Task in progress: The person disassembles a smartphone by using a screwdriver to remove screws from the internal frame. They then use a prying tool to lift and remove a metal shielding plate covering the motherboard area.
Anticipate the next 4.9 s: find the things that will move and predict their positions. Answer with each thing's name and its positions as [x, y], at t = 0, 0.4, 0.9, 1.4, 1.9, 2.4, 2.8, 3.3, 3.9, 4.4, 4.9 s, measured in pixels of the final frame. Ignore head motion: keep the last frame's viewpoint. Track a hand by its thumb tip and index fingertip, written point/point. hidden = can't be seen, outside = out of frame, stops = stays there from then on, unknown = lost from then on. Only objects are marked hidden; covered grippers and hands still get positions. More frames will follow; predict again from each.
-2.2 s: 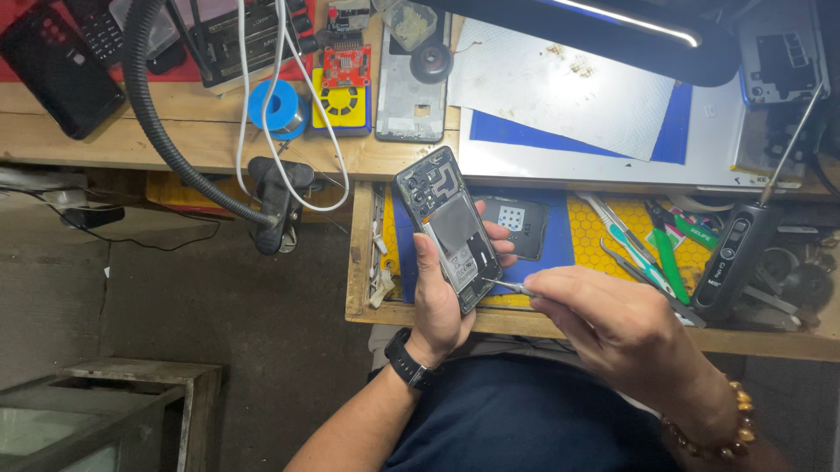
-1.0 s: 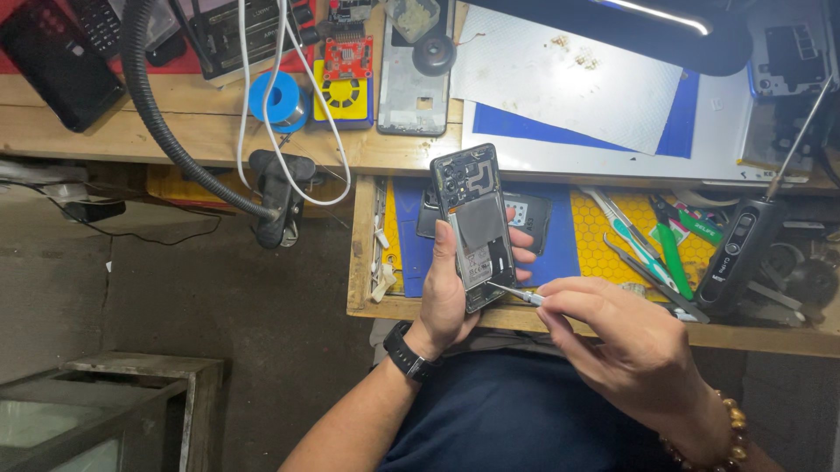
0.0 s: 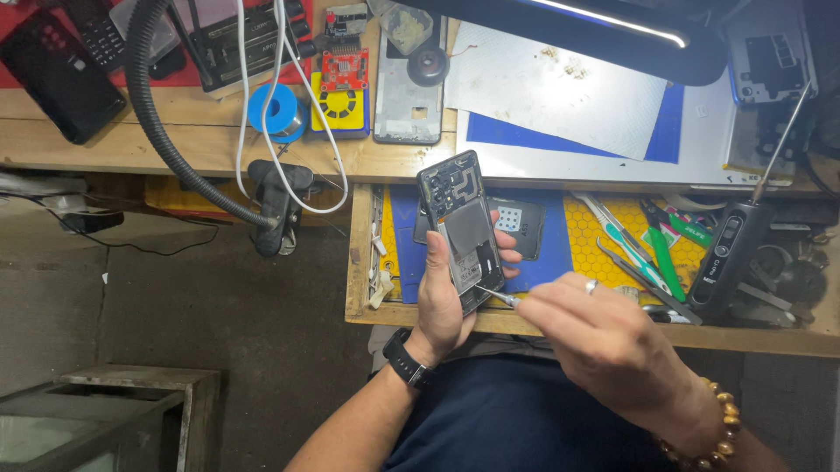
opened smartphone: [462, 232] [459, 232] [453, 231] [453, 230] [454, 230] [476, 235] [473, 231] [459, 233] [452, 230] [447, 230] [445, 228]
silver precision screwdriver with red cap: [516, 303] [529, 296] [526, 291] [527, 289] [522, 289] [557, 243] [564, 281] [529, 313] [515, 312] [520, 305] [520, 300]
black motherboard shield plate with gray foil flap: [457, 202] [451, 201] [443, 201] [444, 201] [445, 200] [472, 203] [468, 200] [451, 204] [444, 201] [438, 202] [436, 201]
left hand: [426, 233]/[493, 213] [423, 235]/[488, 209] [419, 236]/[479, 206] [421, 235]/[480, 206] [421, 235]/[480, 206] [442, 230]/[508, 216] [438, 227]/[502, 213] [422, 234]/[491, 212] [417, 237]/[480, 210] [414, 241]/[474, 207] [413, 238]/[471, 205]
right hand: [530, 323]/[530, 311] [528, 312]/[534, 286] [530, 309]/[531, 284] [529, 309]/[529, 276] [534, 310]/[532, 285] [567, 267]/[566, 248] [575, 301]/[579, 284] [539, 332]/[544, 313] [529, 328]/[532, 324] [525, 320]/[530, 301] [529, 314]/[529, 295]

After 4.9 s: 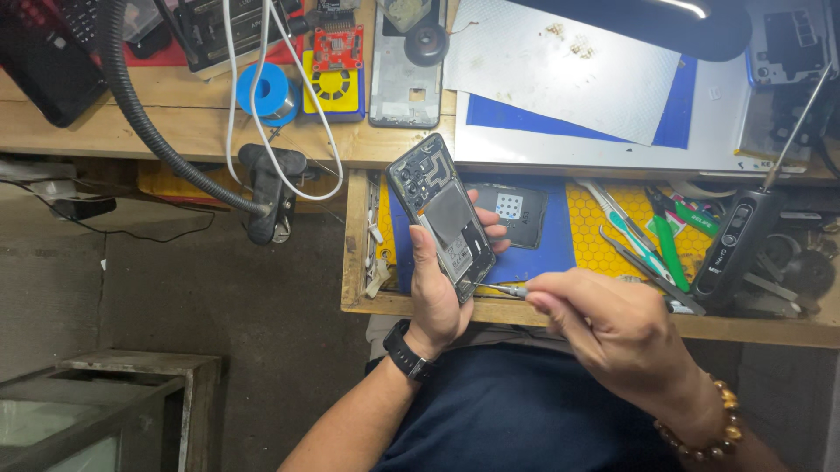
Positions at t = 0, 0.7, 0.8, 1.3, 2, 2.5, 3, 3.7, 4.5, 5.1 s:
opened smartphone: [442, 216] [442, 217] [442, 217] [459, 220] [465, 221] [460, 221] stops
silver precision screwdriver with red cap: [520, 292] [523, 295] [513, 292] [565, 235] [527, 305] [513, 308] [514, 305] [501, 300] [511, 302] [512, 295]
black motherboard shield plate with gray foil flap: [433, 187] [433, 188] [433, 188] [453, 189] [461, 189] [454, 189] stops
left hand: [409, 227]/[470, 192] [409, 227]/[471, 192] [408, 227]/[470, 192] [424, 221]/[492, 197] [426, 218]/[502, 202] [423, 222]/[495, 200] [419, 223]/[491, 199] [418, 222]/[487, 199] unknown
right hand: [529, 307]/[530, 287] [530, 315]/[528, 284] [530, 322]/[527, 288] [576, 257]/[578, 243] [540, 321]/[549, 304] [519, 324]/[527, 306] [512, 330]/[519, 284] [517, 326]/[513, 297] [518, 323]/[518, 295] [530, 315]/[530, 296]

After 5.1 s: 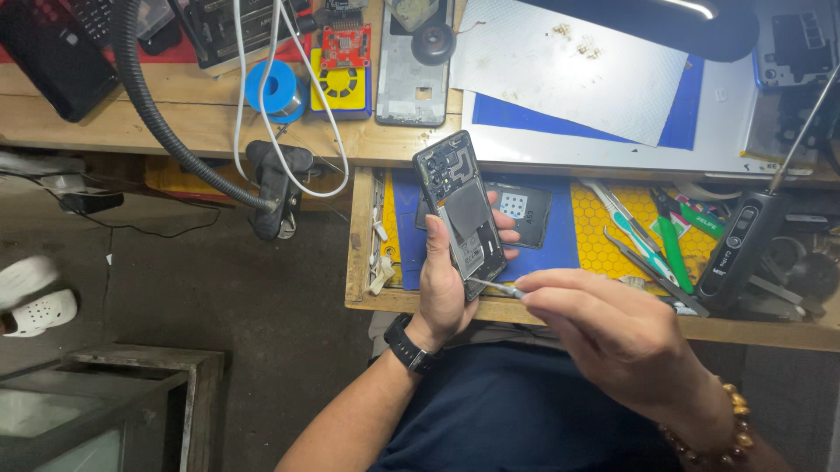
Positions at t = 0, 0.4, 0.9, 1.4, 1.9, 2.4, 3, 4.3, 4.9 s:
opened smartphone: [461, 215] [477, 220] [478, 217] [458, 216] [456, 215] [450, 217] [455, 213] [466, 214] [455, 214]
silver precision screwdriver with red cap: [516, 292] [571, 236] [575, 268] [515, 317] [499, 312] [506, 309] [505, 305] [529, 305] [646, 225]
black motherboard shield plate with gray foil flap: [454, 185] [474, 188] [475, 186] [451, 186] [450, 185] [442, 187] [447, 183] [460, 183] [442, 184]
left hand: [424, 217]/[491, 195] [436, 218]/[511, 201] [437, 213]/[510, 201] [414, 218]/[493, 198] [415, 219]/[488, 196] [411, 225]/[480, 196] [415, 219]/[481, 193] [427, 217]/[496, 194] [411, 217]/[485, 189]
right hand: [534, 313]/[534, 293] [577, 259]/[580, 242] [582, 288]/[590, 271] [526, 335]/[532, 319] [520, 336]/[523, 316] [512, 328]/[522, 306] [533, 330]/[521, 309] [543, 331]/[543, 306] [639, 243]/[644, 229]

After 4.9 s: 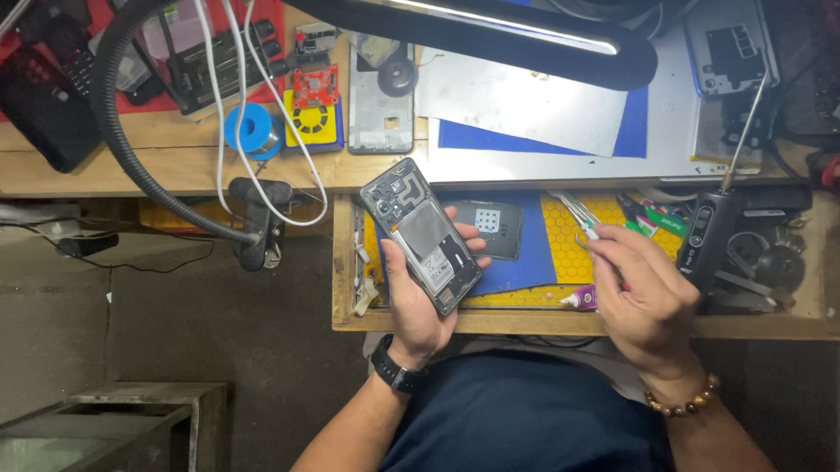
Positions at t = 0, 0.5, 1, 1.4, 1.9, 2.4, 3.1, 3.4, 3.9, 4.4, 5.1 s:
opened smartphone: [421, 236] [427, 233] [432, 234] [432, 237] [457, 247] [460, 249] [457, 246] [452, 247] [457, 251] [461, 251] [440, 248]
silver precision screwdriver with red cap: [592, 235] [558, 235] stops
small black speaker cover: [458, 291] [465, 284] [453, 299] [462, 295] [464, 313] [465, 310] [465, 308] [465, 309] [465, 311] [463, 311] [480, 327]
black motherboard shield plate with gray foil flap: [407, 208] [414, 208] [421, 208] [419, 209] [447, 214] [455, 209] [452, 217] [447, 218] [453, 222] [459, 221] [430, 218]
left hand: [378, 242]/[449, 210] [388, 240]/[447, 203] [393, 245]/[455, 212] [385, 239]/[451, 209] [409, 240]/[465, 225] [408, 235]/[478, 227] [399, 233]/[480, 220] [405, 238]/[478, 223] [414, 240]/[481, 232] [419, 239]/[484, 234] [391, 239]/[462, 219]
right hand: [593, 251]/[595, 238] [518, 289]/[520, 274] [456, 312]/[464, 304] [514, 242]/[514, 234] [472, 277]/[470, 231] [477, 241]/[479, 232] [480, 323]/[496, 294] [484, 315]/[490, 293] [482, 321]/[483, 286] [482, 320]/[476, 303] [506, 335]/[501, 317]

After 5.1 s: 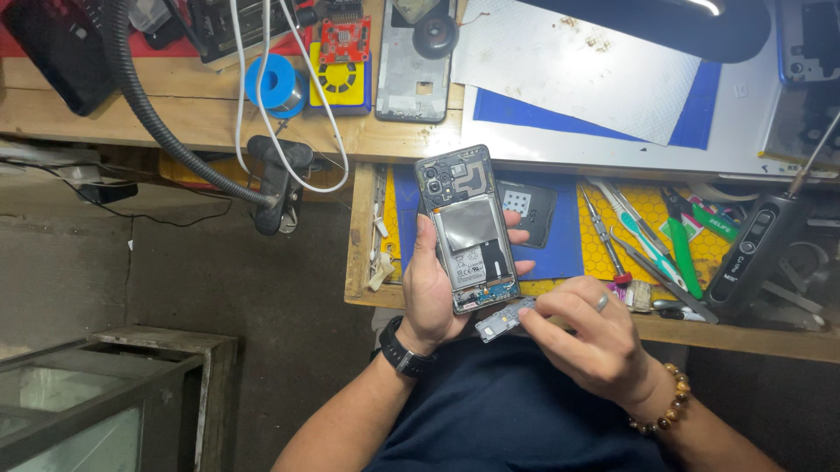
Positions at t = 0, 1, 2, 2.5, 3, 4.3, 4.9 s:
opened smartphone: [467, 229] [472, 232] [476, 233] [490, 241] [496, 243] [500, 244] [505, 250]
small black speaker cover: [504, 320] [573, 233] stops
black motherboard shield plate with gray foil flap: [459, 197] [466, 199] [471, 199] [489, 204] [492, 206] [519, 166] [528, 139]
left hand: [415, 216]/[494, 200] [467, 227]/[497, 200] [474, 230]/[500, 204] [490, 241]/[508, 212] [496, 241]/[509, 206] [501, 247]/[519, 210] [503, 250]/[525, 213]
right hand: [530, 330]/[527, 311] [566, 272]/[566, 259] [517, 295]/[522, 282] [525, 216]/[528, 184] [519, 215]/[517, 172] [560, 141]/[546, 125] [563, 121]/[547, 109]

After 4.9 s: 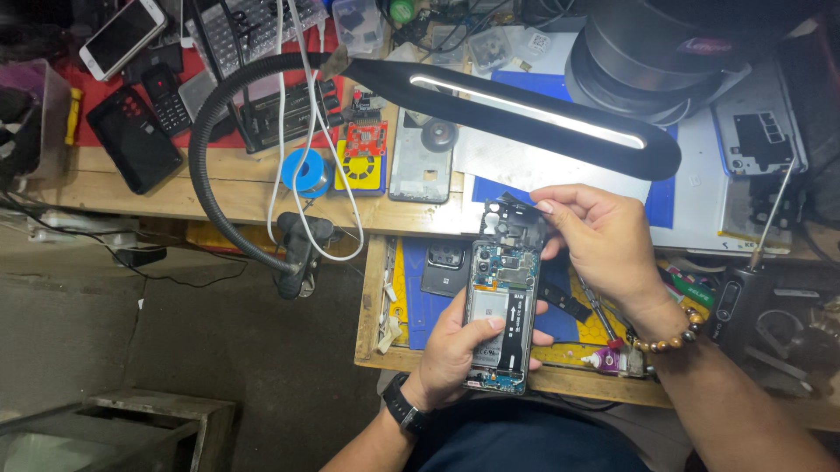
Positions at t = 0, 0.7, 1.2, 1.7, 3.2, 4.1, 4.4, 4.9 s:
opened smartphone: [501, 316] [462, 338] [451, 310] [492, 288] [509, 257] [524, 266] [516, 261] [519, 268]
black motherboard shield plate with gray foil flap: [517, 222] [558, 226] [510, 305] hidden hidden hidden hidden hidden
left hand: [499, 315]/[517, 283] [460, 331]/[477, 299] [446, 299]/[465, 280] [491, 283]/[494, 258] [519, 242]/[511, 221] [530, 254]/[526, 231] [525, 248]/[524, 222] [505, 246]/[523, 228]
right hand: [544, 209]/[531, 198] [588, 222]/[573, 205] [554, 298]/[537, 276] [521, 268]/[513, 251] [531, 236]/[533, 218] [522, 252]/[528, 239] [555, 239]/[553, 218] [562, 247]/[563, 218]

